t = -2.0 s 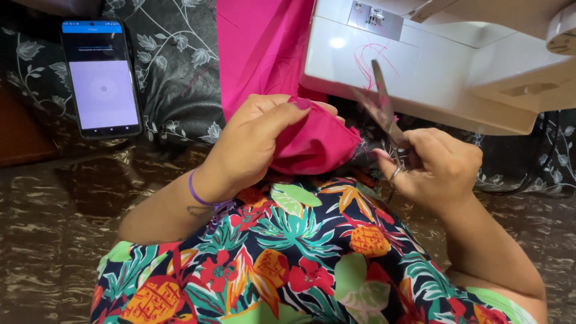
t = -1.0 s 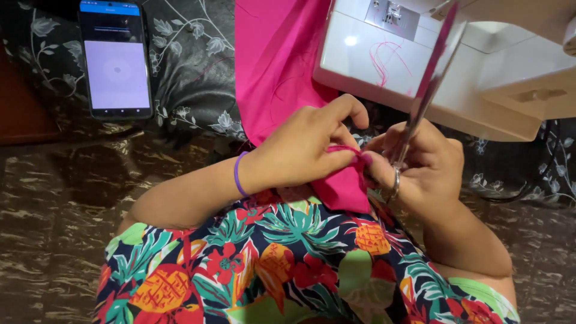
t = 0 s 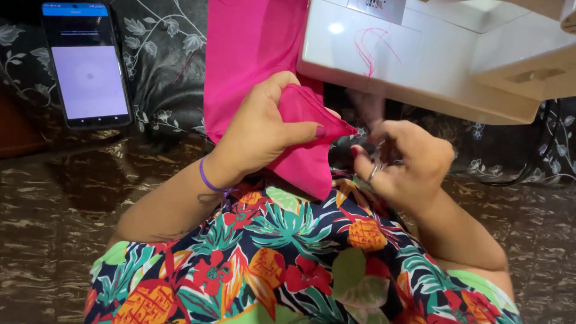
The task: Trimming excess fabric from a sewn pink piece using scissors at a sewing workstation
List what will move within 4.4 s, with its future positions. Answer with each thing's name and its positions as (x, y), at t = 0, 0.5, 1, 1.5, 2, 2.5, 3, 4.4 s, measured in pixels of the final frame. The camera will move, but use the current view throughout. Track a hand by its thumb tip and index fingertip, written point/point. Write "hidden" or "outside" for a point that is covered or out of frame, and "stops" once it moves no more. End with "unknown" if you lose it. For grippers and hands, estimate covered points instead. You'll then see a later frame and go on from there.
metal scissors: (375, 126) (374, 136) (375, 137) (378, 135) (381, 132) (385, 129) (385, 128) (388, 118)
pink sewn fabric piece: (268, 74) (266, 75) (266, 75) (265, 74) (263, 72) (264, 70) (262, 70) (258, 54)
left hand: (323, 130)/(306, 107) (327, 134)/(319, 102) (320, 138)/(310, 110) (323, 139)/(315, 111) (324, 139)/(316, 111) (325, 137)/(320, 104) (321, 136)/(319, 108) (318, 114)/(312, 80)
right hand: (358, 145)/(374, 135) (388, 146)/(404, 129) (397, 133)/(407, 133) (402, 127)/(415, 130) (406, 125)/(418, 131) (407, 122)/(422, 129) (409, 119)/(424, 125) (402, 119)/(416, 121)

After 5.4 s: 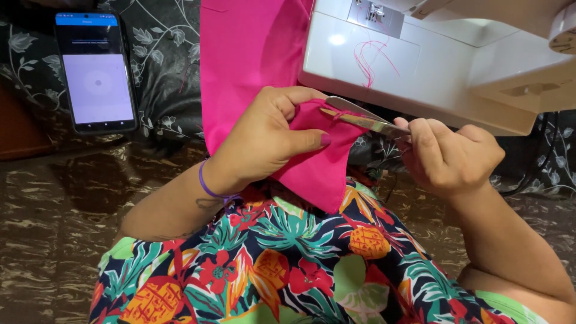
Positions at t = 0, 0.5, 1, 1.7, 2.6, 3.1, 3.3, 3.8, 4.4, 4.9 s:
metal scissors: (384, 128) (388, 126) (376, 117) (382, 128) (367, 134) (372, 133) (376, 131) (399, 126) (396, 112) (359, 128)
left hand: (335, 137)/(342, 117) (333, 136)/(350, 105) (329, 140)/(333, 123) (313, 134)/(277, 113) (302, 141)/(285, 118) (306, 141)/(291, 116) (310, 140)/(293, 113) (321, 117)/(327, 107) (300, 120)/(289, 129) (309, 136)/(296, 114)
right hand: (401, 123)/(417, 127) (404, 127)/(416, 130) (364, 144)/(381, 130) (370, 144)/(388, 136) (391, 129)/(405, 135) (395, 123)/(411, 136) (398, 120)/(412, 132) (388, 133)/(412, 129) (371, 155)/(383, 154) (346, 154)/(364, 147)

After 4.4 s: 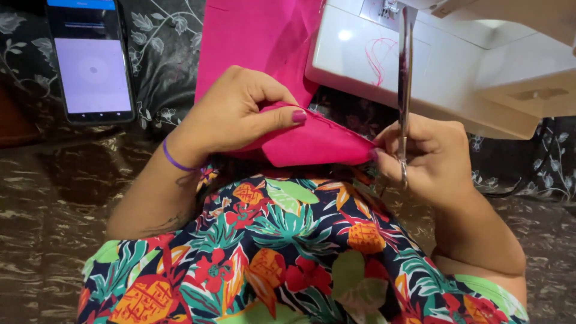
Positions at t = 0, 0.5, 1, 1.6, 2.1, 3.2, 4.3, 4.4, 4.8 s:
metal scissors: (403, 112) (364, 128) (358, 133) (365, 127) (368, 125) (392, 119) (364, 130) stops
pink sewn fabric piece: (275, 68) (270, 77) (272, 76) (276, 73) (277, 70) (269, 77) (263, 74) stops
left hand: (307, 118)/(294, 126) (314, 134)/(302, 111) (319, 129)/(310, 108) (326, 126)/(316, 100) (328, 125)/(317, 101) (311, 132)/(286, 131) (312, 132)/(306, 119) (310, 133)/(304, 119) (310, 133)/(294, 119)
right hand: (375, 155)/(388, 155) (350, 153)/(368, 147) (364, 148)/(388, 130) (373, 146)/(397, 128) (389, 124)/(402, 129) (375, 151)/(378, 143) (392, 130)/(397, 125) (391, 130)/(397, 126) (388, 124)/(401, 135)

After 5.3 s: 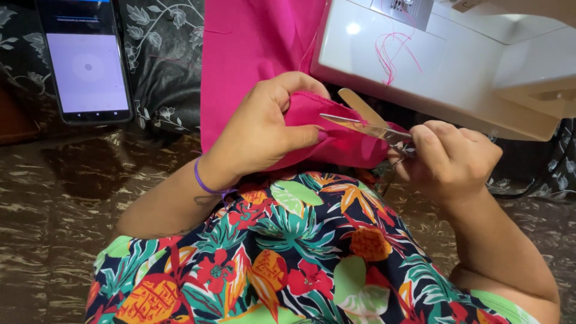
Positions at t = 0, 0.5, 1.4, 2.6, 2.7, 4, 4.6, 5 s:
metal scissors: (384, 133) (379, 133) (384, 133) (383, 133) (383, 133) (393, 114) (399, 118) (366, 136)
left hand: (324, 134)/(326, 105) (335, 145)/(344, 120) (337, 149)/(350, 131) (331, 144)/(342, 135) (330, 144)/(342, 134) (326, 134)/(350, 112) (312, 138)/(284, 119) (316, 130)/(293, 114)
right hand: (400, 142)/(415, 135) (397, 139)/(410, 132) (402, 125)/(426, 134) (408, 125)/(427, 139) (408, 124)/(428, 140) (392, 159)/(389, 135) (380, 160)/(386, 160) (367, 149)/(394, 136)

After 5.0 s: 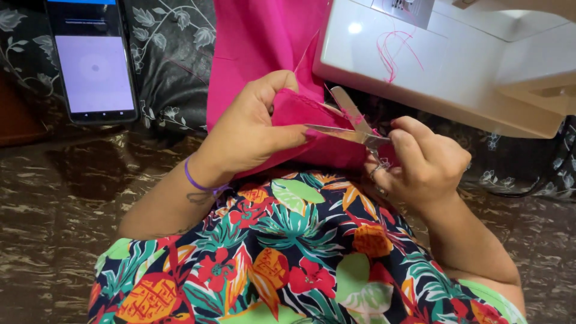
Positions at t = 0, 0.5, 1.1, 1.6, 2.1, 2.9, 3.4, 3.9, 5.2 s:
metal scissors: (367, 138) (368, 131) (380, 125) (371, 133) (374, 126) (380, 128) (379, 132) (383, 132) (400, 134)
pink sewn fabric piece: (274, 66) (271, 70) (271, 70) (276, 75) (278, 77) (278, 72) (284, 71) (291, 73) (309, 71)
left hand: (317, 132)/(294, 116) (314, 135)/(302, 120) (315, 137)/(303, 115) (322, 138)/(350, 115) (336, 142)/(352, 111) (333, 137)/(328, 116) (336, 131)/(351, 108) (353, 134)/(366, 117) (388, 136)/(397, 122)
right hand: (368, 151)/(395, 138) (395, 132)/(401, 129) (398, 118)/(409, 132) (392, 136)/(401, 132) (398, 121)/(408, 129) (393, 139)/(409, 132) (395, 140)/(409, 132) (403, 129)/(414, 131) (419, 131)/(431, 138)

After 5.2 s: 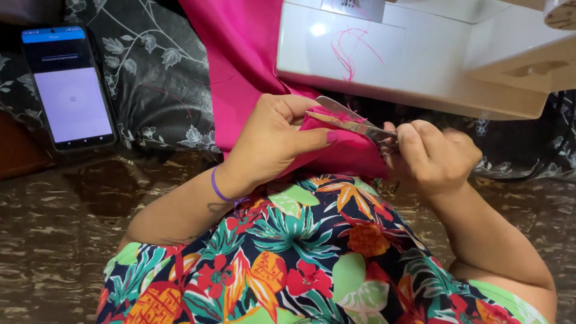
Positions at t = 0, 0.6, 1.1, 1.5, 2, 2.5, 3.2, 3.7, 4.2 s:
metal scissors: (371, 131) (391, 123) (378, 122) (365, 136) (354, 140) (363, 138) (368, 137) (368, 129) (365, 133)
left hand: (345, 136)/(354, 121) (348, 132)/(357, 119) (306, 158)/(264, 146) (306, 142)/(271, 136) (306, 148)/(301, 124) (299, 146)/(282, 129) (292, 142)/(287, 123) (299, 141)/(287, 120) (311, 138)/(320, 110)
right hand: (388, 125)/(402, 132) (395, 147)/(400, 133) (375, 156)/(382, 152) (368, 152)/(380, 143) (380, 147)/(387, 133) (382, 125)/(398, 128) (386, 125)/(408, 126) (391, 117)/(407, 130) (381, 153)/(397, 126)

